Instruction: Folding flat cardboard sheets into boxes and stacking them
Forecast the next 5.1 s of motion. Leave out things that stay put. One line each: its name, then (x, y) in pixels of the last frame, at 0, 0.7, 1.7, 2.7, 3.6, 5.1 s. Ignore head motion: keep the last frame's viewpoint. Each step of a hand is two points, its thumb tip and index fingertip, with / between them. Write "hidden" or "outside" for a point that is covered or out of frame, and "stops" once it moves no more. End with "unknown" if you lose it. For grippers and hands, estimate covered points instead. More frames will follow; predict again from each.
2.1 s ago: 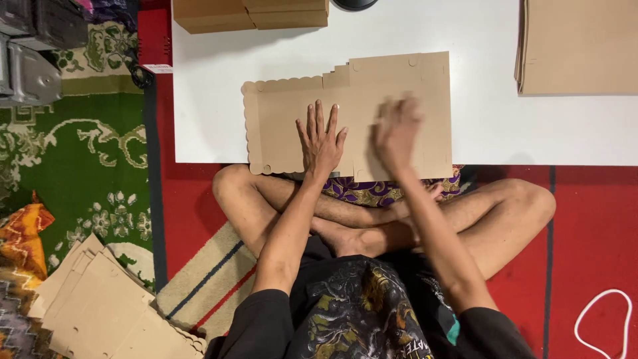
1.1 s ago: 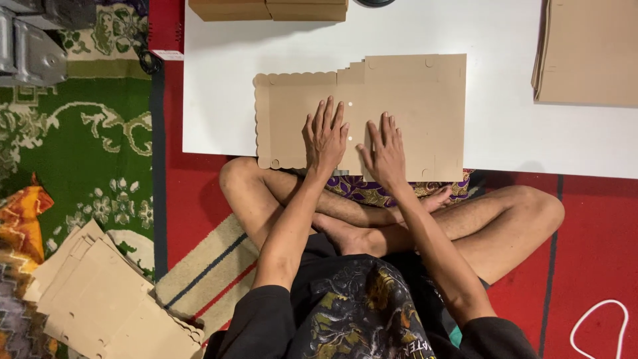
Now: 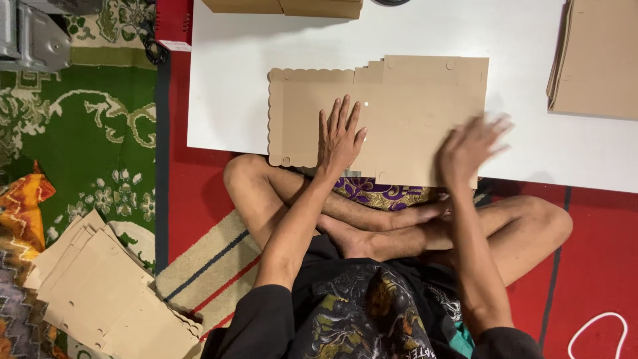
flat brown cardboard box blank with scalloped edge: (380, 121) (391, 136) (391, 136) (391, 136) (394, 140) (392, 133)
left hand: (367, 128)/(359, 103) (371, 132)/(365, 104) (373, 122)/(370, 98) (374, 123)/(370, 99) (351, 137)/(346, 109) (319, 127)/(303, 103)
right hand: (461, 125)/(484, 107) (390, 120)/(399, 97) (413, 114)/(433, 98) (460, 125)/(488, 110) (387, 136)/(401, 112) (385, 129)/(400, 106)

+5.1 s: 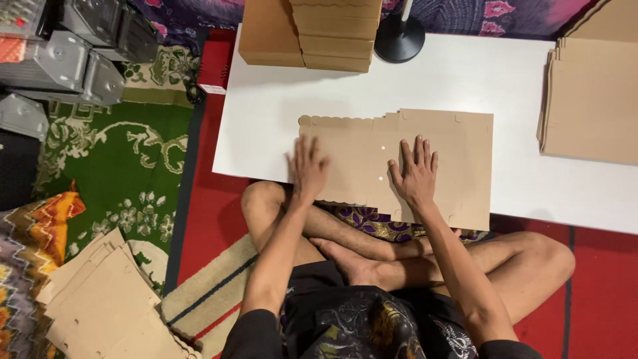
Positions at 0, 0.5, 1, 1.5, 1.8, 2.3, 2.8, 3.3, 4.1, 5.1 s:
flat brown cardboard box blank with scalloped edge: (396, 165) (403, 168) (392, 165) (392, 164) (392, 164) (391, 162) (391, 162) (401, 160) (399, 160) (408, 153)
left hand: (329, 157)/(316, 136) (346, 167)/(335, 145) (382, 168)/(375, 143) (369, 158)/(359, 133) (349, 165)/(341, 140) (391, 163)/(376, 138) (363, 154)/(349, 125) (329, 137)/(308, 121) (398, 155)/(385, 130) (357, 158)/(343, 133)

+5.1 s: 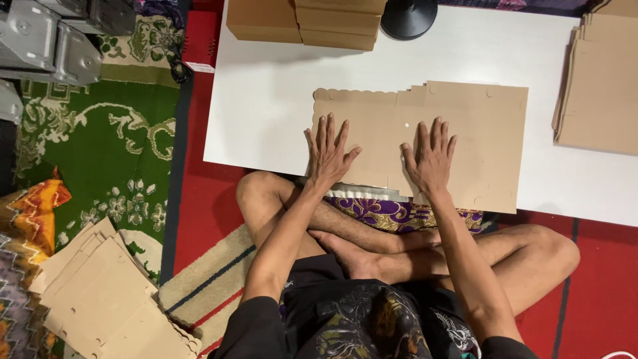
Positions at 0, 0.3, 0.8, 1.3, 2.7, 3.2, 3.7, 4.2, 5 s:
flat brown cardboard box blank with scalloped edge: (417, 144) (416, 144) (415, 145) (390, 146) (389, 147) (389, 146) (389, 146) (388, 146) (384, 145)
left hand: (361, 148)/(346, 121) (364, 145)/(351, 118) (358, 145)/(344, 119) (384, 156)/(375, 130) (379, 154)/(370, 130) (380, 153)/(369, 129) (380, 155)/(368, 130) stops
right hand: (402, 144)/(420, 123) (401, 144)/(418, 124) (402, 145)/(418, 126) (401, 137)/(402, 119) (409, 138)/(432, 121) (459, 153)/(483, 136) (423, 155)/(442, 132) (387, 160)/(394, 138) (451, 169)/(473, 149)

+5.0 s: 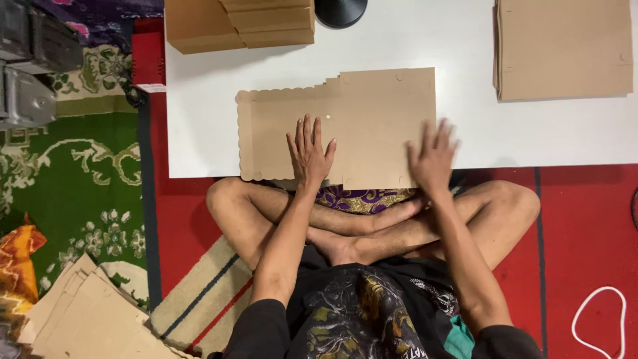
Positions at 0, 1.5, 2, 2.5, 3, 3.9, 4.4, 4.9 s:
right hand: (406, 141)/(424, 119) (343, 132)/(352, 110) (345, 130)/(349, 107) (349, 126)/(354, 106) (336, 136)/(339, 111) (345, 150)/(345, 125) (341, 158)/(341, 134) (411, 129)/(425, 112)

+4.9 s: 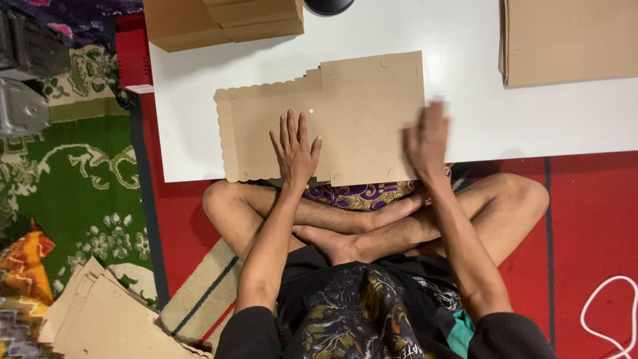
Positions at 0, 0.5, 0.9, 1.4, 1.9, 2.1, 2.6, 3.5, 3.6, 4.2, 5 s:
flat brown cardboard box blank with scalloped edge: (325, 124) (326, 122) (326, 123) (334, 128) (337, 126) (338, 128) (337, 128) (339, 130) (340, 129) (339, 128) (355, 129)
left hand: (320, 136)/(303, 114) (321, 136)/(304, 114) (321, 137)/(304, 115) (327, 140)/(311, 118) (332, 137)/(313, 115) (332, 137)/(315, 116) (333, 138)/(316, 116) (333, 138)/(316, 116) (335, 138)/(317, 116) (334, 139)/(316, 115) (371, 133)/(364, 106)
right hand: (409, 122)/(424, 103) (364, 128)/(372, 109) (413, 128)/(431, 104) (326, 134)/(329, 111) (401, 100)/(404, 76) (331, 134)/(325, 114) (384, 112)/(395, 88) (338, 122)/(346, 94) (339, 129)/(348, 104) (396, 84)/(422, 57) (379, 128)/(396, 104)

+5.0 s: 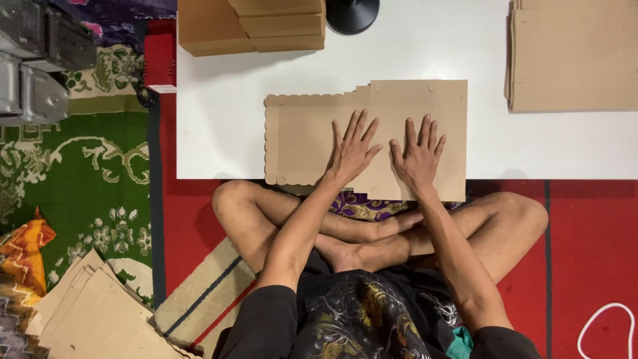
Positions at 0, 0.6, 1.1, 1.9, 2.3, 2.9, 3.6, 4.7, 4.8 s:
left hand: (383, 146)/(378, 119) (315, 131)/(291, 112) (356, 147)/(347, 120) (378, 147)/(366, 122) (305, 138)/(285, 119) (377, 153)/(361, 126) (379, 140)/(366, 113) (363, 145)/(347, 121) (358, 143)/(345, 120)

